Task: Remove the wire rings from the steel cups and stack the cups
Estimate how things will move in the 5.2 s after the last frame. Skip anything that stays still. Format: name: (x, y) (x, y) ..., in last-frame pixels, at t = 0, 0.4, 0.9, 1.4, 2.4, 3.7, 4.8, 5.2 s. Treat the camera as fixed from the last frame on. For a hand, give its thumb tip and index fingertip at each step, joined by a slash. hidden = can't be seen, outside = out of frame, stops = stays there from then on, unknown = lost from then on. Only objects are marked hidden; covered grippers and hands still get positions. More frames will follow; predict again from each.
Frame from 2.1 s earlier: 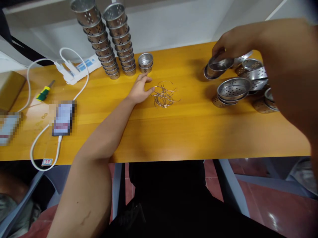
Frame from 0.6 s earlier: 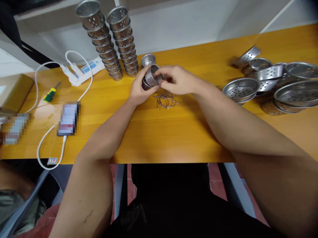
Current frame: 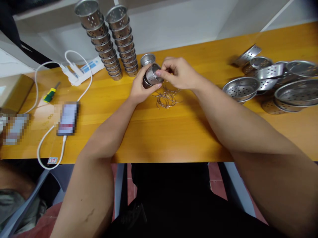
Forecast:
perforated steel cup: (153, 75) (150, 73) (152, 77) (154, 47) (149, 56) (146, 57) stops
left hand: (159, 88)/(153, 64) (156, 85)/(149, 67) (159, 89)/(153, 71) (158, 89)/(149, 73) (159, 91)/(152, 75) (158, 90)/(150, 73) (157, 86)/(147, 70) (155, 87)/(146, 71)
right hand: (146, 76)/(160, 78) (163, 57)/(173, 68) (147, 86)/(153, 76) (148, 55)/(153, 47) (146, 64)/(148, 50) (150, 90)/(149, 89) (164, 44)/(168, 64) (149, 84)/(154, 75)

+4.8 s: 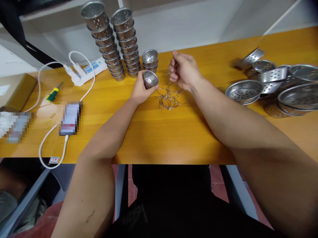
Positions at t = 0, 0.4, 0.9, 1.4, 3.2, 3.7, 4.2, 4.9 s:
perforated steel cup: (150, 79) (152, 79) (158, 43) (150, 54) stops
perforated steel cup: (244, 91) (244, 91) (244, 91) hidden hidden (167, 79) (155, 79) (156, 78)
perforated steel cup: hidden hidden hidden hidden hidden (163, 87) (151, 86) (151, 86)
left hand: (159, 87)/(149, 71) (158, 88)/(149, 71) (161, 87)/(151, 68) (160, 89)/(154, 74) (159, 89)/(154, 77) (168, 94)/(159, 65) (162, 89)/(157, 72) (163, 92)/(160, 73)
right hand: (168, 46)/(171, 66) (152, 85)/(156, 76) (150, 52)/(156, 41) (147, 62)/(151, 45) unknown

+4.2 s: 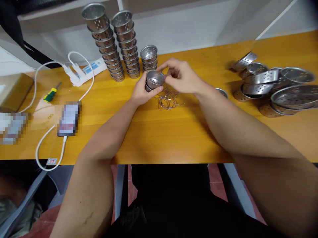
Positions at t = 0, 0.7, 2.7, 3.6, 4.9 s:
perforated steel cup: (155, 79) (156, 79) (149, 44) (148, 48) (148, 48)
left hand: (161, 89)/(156, 73) (162, 92)/(159, 74) (161, 88)/(152, 72) (163, 93)/(154, 75) (149, 73)/(151, 86)
right hand: (154, 80)/(156, 75) (153, 87)/(163, 82) (139, 55)/(150, 44) (152, 91)/(153, 89) (151, 81)/(162, 85)

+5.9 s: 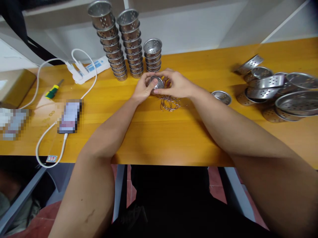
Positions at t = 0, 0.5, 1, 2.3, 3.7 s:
perforated steel cup: (156, 83) (155, 33) hidden (153, 41) (153, 41)
perforated steel cup: (220, 99) (220, 99) hidden (153, 81) (155, 83)
left hand: (156, 75)/(155, 75) (145, 70)/(155, 73) (152, 72)/(156, 77) (143, 68)/(158, 76) (147, 62)/(157, 78)
right hand: (150, 94)/(150, 77) (151, 46)/(158, 38) unknown

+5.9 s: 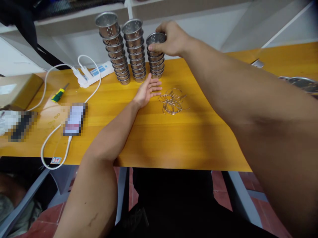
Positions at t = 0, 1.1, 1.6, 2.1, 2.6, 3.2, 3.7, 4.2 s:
perforated steel cup: hidden (270, 84) (265, 77) (261, 71) (174, 73) (157, 79) (160, 84) (158, 82)
perforated steel cup: (263, 97) (263, 97) (256, 88) (250, 81) (168, 86) (154, 88) (155, 93) (152, 92)
left hand: (150, 69)/(159, 81) (149, 68)/(158, 81) (150, 70)/(158, 81) (151, 70)/(158, 82) (158, 74)/(160, 81) (154, 72)/(158, 80) (159, 77)/(161, 85) (153, 73)/(159, 78)
right hand: (149, 50)/(155, 36) (221, 78)/(239, 81) unknown

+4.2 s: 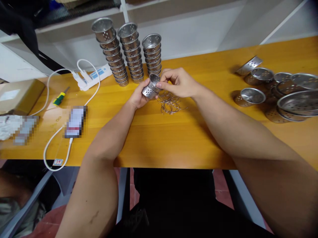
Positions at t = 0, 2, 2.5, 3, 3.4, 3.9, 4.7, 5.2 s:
perforated steel cup: (155, 83) hidden (152, 34) stops
left hand: (150, 74)/(157, 79) (158, 79)/(154, 86) (160, 82)/(155, 86) (161, 81)/(156, 86) (161, 84)/(150, 79) (155, 74)/(156, 85) (155, 70)/(154, 86) (149, 69)/(153, 84)

